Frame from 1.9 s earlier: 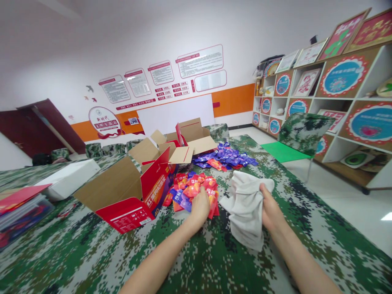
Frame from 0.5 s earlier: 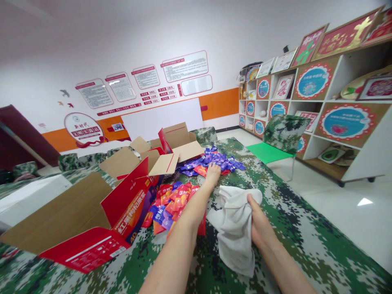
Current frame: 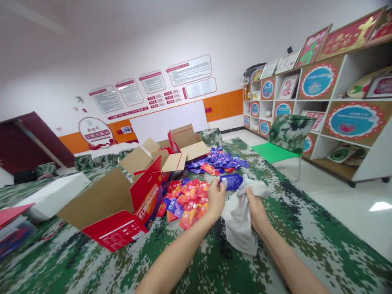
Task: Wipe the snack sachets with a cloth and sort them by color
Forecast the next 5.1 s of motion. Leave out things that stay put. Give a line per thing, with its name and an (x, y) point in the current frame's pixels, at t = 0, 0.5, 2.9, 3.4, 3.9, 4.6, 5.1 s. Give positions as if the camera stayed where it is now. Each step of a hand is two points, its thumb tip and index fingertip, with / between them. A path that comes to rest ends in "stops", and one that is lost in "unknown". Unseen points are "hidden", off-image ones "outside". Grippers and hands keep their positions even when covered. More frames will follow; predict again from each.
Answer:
white cloth: (241, 216) (245, 231) hidden hidden (235, 215) (225, 225) (232, 227)
purple snack sachet: (232, 181) (237, 204) hidden hidden hidden hidden hidden
purple snack sachet: hidden hidden hidden hidden (215, 177) (212, 198) (217, 202)
left hand: (222, 185)/(225, 183) (235, 218)/(238, 214) (209, 174)/(207, 172) (221, 163)/(223, 164) (203, 172)/(204, 172) (202, 178)/(205, 181) (210, 189)/(211, 184)
right hand: (245, 189)/(243, 184) (242, 192)/(234, 195) unknown

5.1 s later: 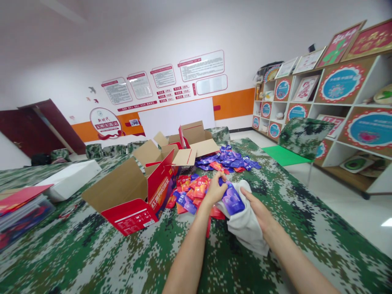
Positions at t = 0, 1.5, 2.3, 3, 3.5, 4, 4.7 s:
white cloth: (247, 225) (254, 219) (260, 221) (262, 233) (259, 232) (254, 226) (251, 231)
purple snack sachet: hidden hidden (250, 185) (247, 190) (247, 203) (244, 211) hidden
left hand: (225, 186)/(226, 181) (234, 171)/(236, 168) (247, 190)/(249, 184) (250, 199)/(243, 188) (239, 190)/(242, 187) unknown
right hand: (238, 190)/(228, 191) (256, 193)/(248, 192) (261, 189)/(252, 186) (252, 195)/(246, 191) (249, 199)/(247, 193) (245, 206)/(242, 195) (240, 209)/(235, 200)

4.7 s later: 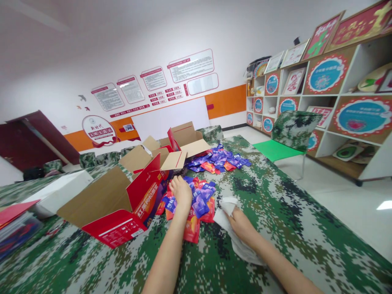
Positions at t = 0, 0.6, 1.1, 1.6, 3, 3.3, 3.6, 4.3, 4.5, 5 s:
white cloth: (236, 233) (238, 228) (239, 226) (242, 223) (241, 233) (235, 232) (237, 227) (238, 225) stops
purple snack sachet: hidden hidden hidden hidden (228, 205) (210, 199) (186, 191) hidden hidden hidden
left hand: (185, 181)/(184, 178) (220, 173)/(221, 168) unknown
right hand: (225, 211)/(221, 202) (233, 200)/(231, 199) (238, 195)/(235, 195) (246, 191)/(244, 188) (235, 198)/(225, 200) (230, 208)/(221, 208) (234, 201)/(225, 203) (235, 198)/(226, 199) (235, 197)/(226, 197) (239, 194)/(231, 195)

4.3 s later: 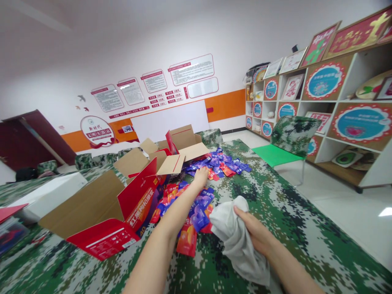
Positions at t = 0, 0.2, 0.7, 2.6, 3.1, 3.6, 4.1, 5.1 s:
white cloth: (238, 239) (237, 237) (238, 238) (241, 240) (243, 236) (244, 235) (248, 236) (243, 242)
red snack sachet: (227, 170) (227, 170) (227, 170) (227, 170) (227, 170) (229, 171) (234, 195) (226, 206)
left hand: (206, 176)/(209, 172) (209, 176)/(212, 171) (215, 179)/(214, 179) (183, 183)/(181, 180) unknown
right hand: (235, 208)/(225, 209) (235, 208)/(225, 206) (240, 204)/(231, 204) (232, 210)/(231, 210) (245, 202)/(242, 203) (247, 202)/(245, 200) (241, 206)/(239, 196) (233, 217)/(229, 206)

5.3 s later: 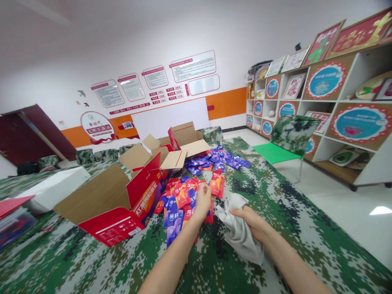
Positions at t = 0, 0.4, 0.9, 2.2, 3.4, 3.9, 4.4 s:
white cloth: (240, 229) (242, 228) (241, 226) (241, 226) (244, 227) (241, 218) (240, 228)
red snack sachet: (217, 185) (182, 192) hidden hidden hidden hidden hidden
purple snack sachet: hidden hidden hidden (220, 168) (237, 186) (231, 180) (196, 196)
left hand: (210, 189)/(210, 191) (178, 189)/(179, 188) (223, 172)/(221, 171) (220, 162)/(217, 162) (229, 191)/(232, 195) (230, 192)/(233, 196) (192, 186)/(192, 188)
right hand: (232, 210)/(226, 202) (236, 205)/(233, 198) (239, 200)/(238, 194) (239, 200)/(239, 195) (241, 195)/(238, 192) (233, 204)/(230, 192) (233, 203)/(230, 196)

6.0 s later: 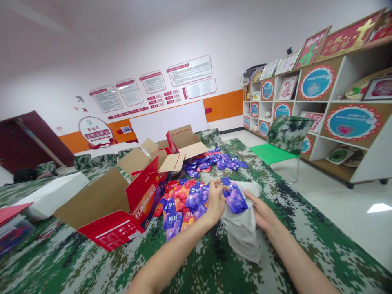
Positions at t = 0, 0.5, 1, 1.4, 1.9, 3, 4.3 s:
white cloth: (243, 225) (242, 228) (234, 222) (238, 223) (240, 223) (245, 226) (238, 225)
purple snack sachet: (234, 197) (232, 201) (218, 182) (185, 194) hidden hidden hidden
purple snack sachet: hidden hidden hidden hidden (232, 166) (252, 179) (189, 192)
left hand: (222, 192)/(229, 191) (237, 198)/(228, 190) (220, 185)/(219, 185) (184, 182)/(182, 179) (234, 177)/(237, 171) (250, 185)/(253, 183) (191, 176)/(191, 181)
right hand: (244, 191)/(234, 191) (238, 195)/(233, 190) (231, 211)/(224, 192) (236, 199)/(234, 196) (242, 195)/(240, 195) (253, 188)/(249, 184) (230, 199)/(228, 192)

